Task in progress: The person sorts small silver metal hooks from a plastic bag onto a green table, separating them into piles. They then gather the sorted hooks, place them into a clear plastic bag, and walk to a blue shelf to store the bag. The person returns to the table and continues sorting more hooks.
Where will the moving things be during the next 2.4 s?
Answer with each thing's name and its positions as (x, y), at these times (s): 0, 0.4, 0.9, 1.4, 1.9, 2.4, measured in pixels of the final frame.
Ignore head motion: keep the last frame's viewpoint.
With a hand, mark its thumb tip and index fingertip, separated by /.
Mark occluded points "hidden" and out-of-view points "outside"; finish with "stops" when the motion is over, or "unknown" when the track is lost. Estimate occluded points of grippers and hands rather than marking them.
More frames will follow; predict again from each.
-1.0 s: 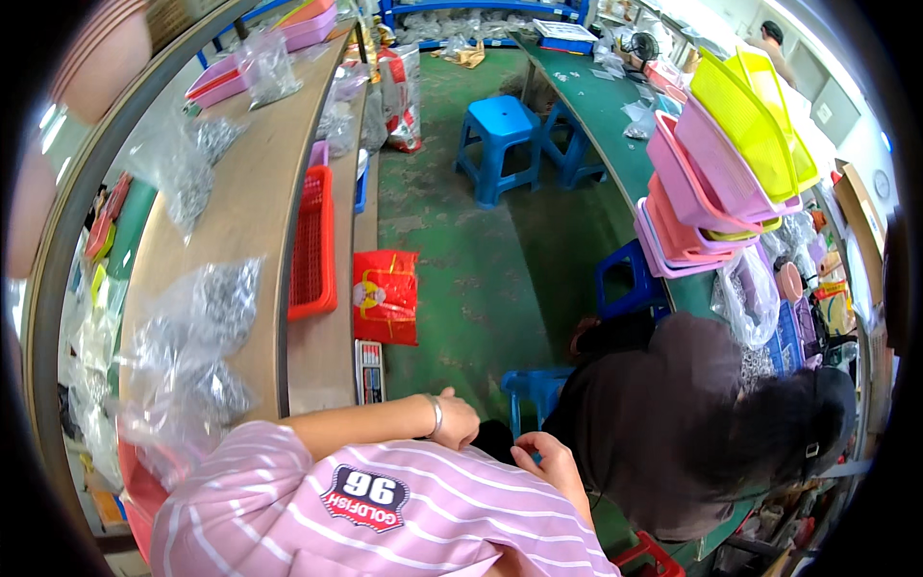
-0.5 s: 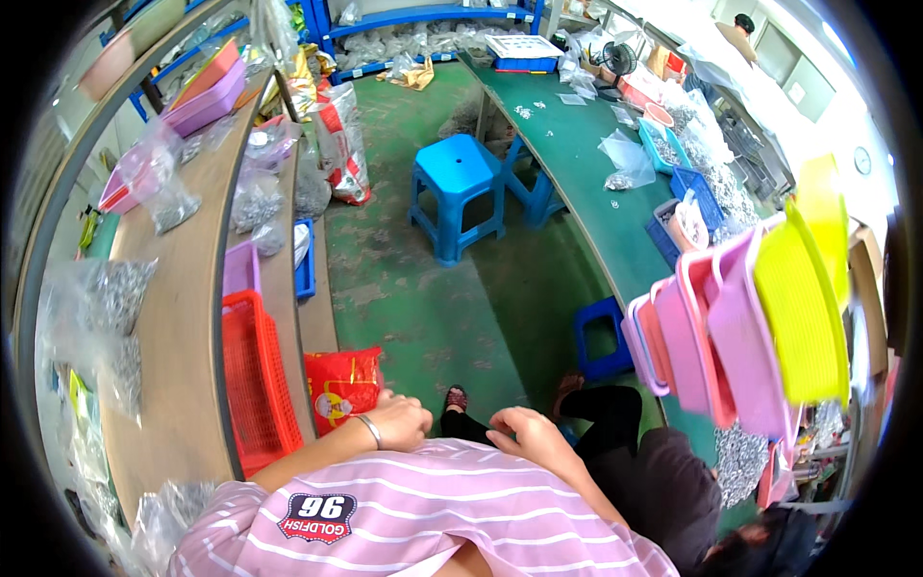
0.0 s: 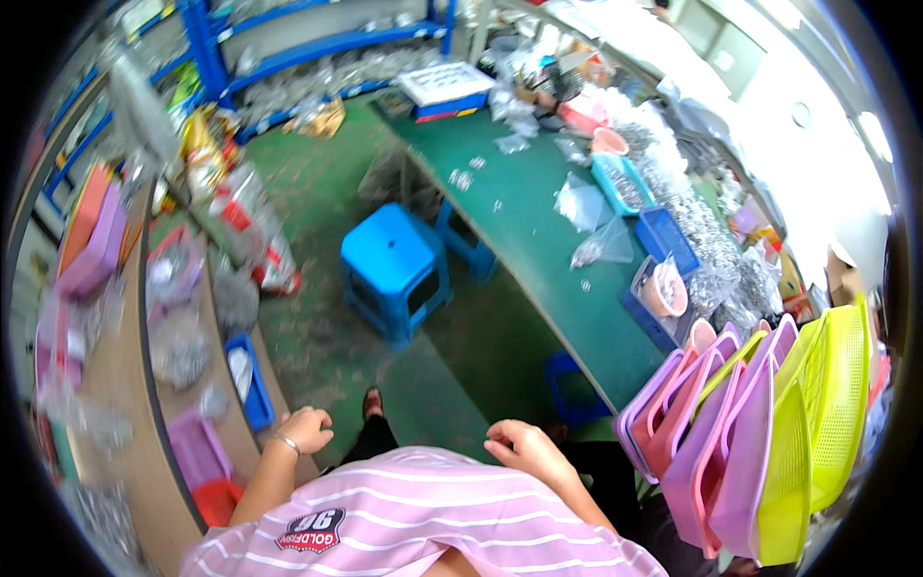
left hand: (332, 435)/(330, 428) (346, 275)/(348, 267) (423, 165)/(414, 170) (438, 157)/(432, 159) stops
right hand: (489, 446)/(492, 438) (472, 335)/(476, 335) (509, 236)/(510, 236) (527, 264)/(527, 268) (524, 240)/(522, 245) (601, 200)/(605, 199)

